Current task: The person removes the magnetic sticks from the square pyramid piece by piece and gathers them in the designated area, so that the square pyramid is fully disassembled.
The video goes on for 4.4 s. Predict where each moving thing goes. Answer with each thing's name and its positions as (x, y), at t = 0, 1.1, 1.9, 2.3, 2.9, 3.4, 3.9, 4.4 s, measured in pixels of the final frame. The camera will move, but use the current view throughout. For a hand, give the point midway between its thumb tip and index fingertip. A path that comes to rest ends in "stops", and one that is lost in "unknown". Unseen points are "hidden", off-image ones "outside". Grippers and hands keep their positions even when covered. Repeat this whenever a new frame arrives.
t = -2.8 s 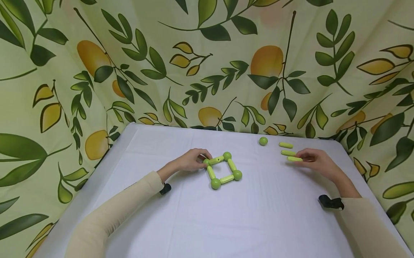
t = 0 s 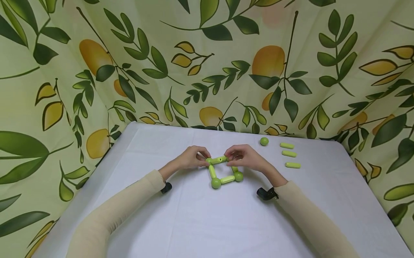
lime green magnetic stick: (217, 161) (217, 162) (252, 159) (274, 158) (292, 153) (306, 151) stops
right hand: (229, 161) (221, 163) (258, 161) (280, 159) (299, 156) (313, 152) stops

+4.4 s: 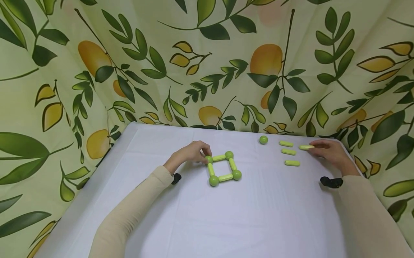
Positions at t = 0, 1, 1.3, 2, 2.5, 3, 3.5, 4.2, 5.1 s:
left hand: (211, 161) (211, 161) (211, 161) (211, 161) (212, 160) (227, 155) (232, 156) stops
right hand: (314, 149) (318, 148) (313, 145) (261, 151) (237, 163) stops

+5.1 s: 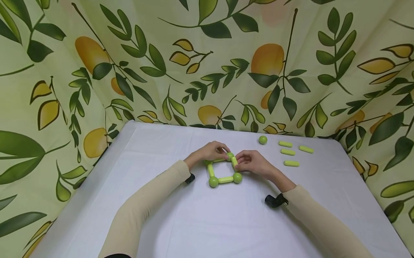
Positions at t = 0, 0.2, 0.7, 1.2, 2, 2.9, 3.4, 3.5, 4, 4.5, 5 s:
lime green magnetic stick: (234, 162) (242, 160) (263, 159) (291, 162) (312, 159) (308, 158) stops
right hand: (237, 166) (244, 163) (267, 163) (295, 165) (316, 162) (310, 160) (311, 159) (314, 159) (312, 154) (282, 156) (260, 159)

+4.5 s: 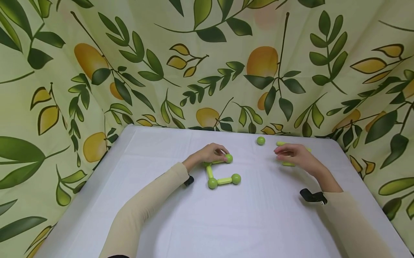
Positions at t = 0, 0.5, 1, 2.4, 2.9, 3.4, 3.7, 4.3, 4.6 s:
green magnetic ball: (229, 158) (229, 160) (229, 160) (232, 161) (232, 162) (233, 163) (235, 164) (255, 154) (259, 152)
left hand: (230, 158) (225, 159) (220, 163) (223, 162) (223, 163) (223, 164) (222, 164) stops
right hand: (279, 156) (257, 159) (246, 161) (231, 163) (232, 164) (233, 165) (235, 166) (256, 155) (261, 153)

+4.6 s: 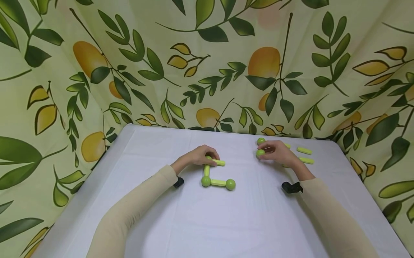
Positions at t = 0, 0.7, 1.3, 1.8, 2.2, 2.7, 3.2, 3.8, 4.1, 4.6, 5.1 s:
green magnetic ball: (260, 153) (257, 153) (254, 153) stops
lime green magnetic stick: (218, 163) (219, 163) (219, 163) (219, 163) (219, 163) (218, 163) (218, 163) (217, 163) (217, 163) (221, 165) (236, 162)
right hand: (261, 154) (259, 153) (256, 153) (262, 151) (261, 155) (250, 162) (231, 163) (221, 165) (220, 165) (225, 166) (239, 166)

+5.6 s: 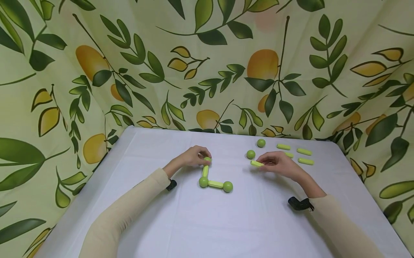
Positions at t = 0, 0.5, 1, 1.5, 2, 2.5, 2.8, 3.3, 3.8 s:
lime green magnetic stick: (257, 163) (275, 164) (290, 168) (293, 176) stops
right hand: (261, 167) (280, 168) (296, 171) (299, 179) (298, 179) (296, 174) (286, 170) (270, 163) (258, 162)

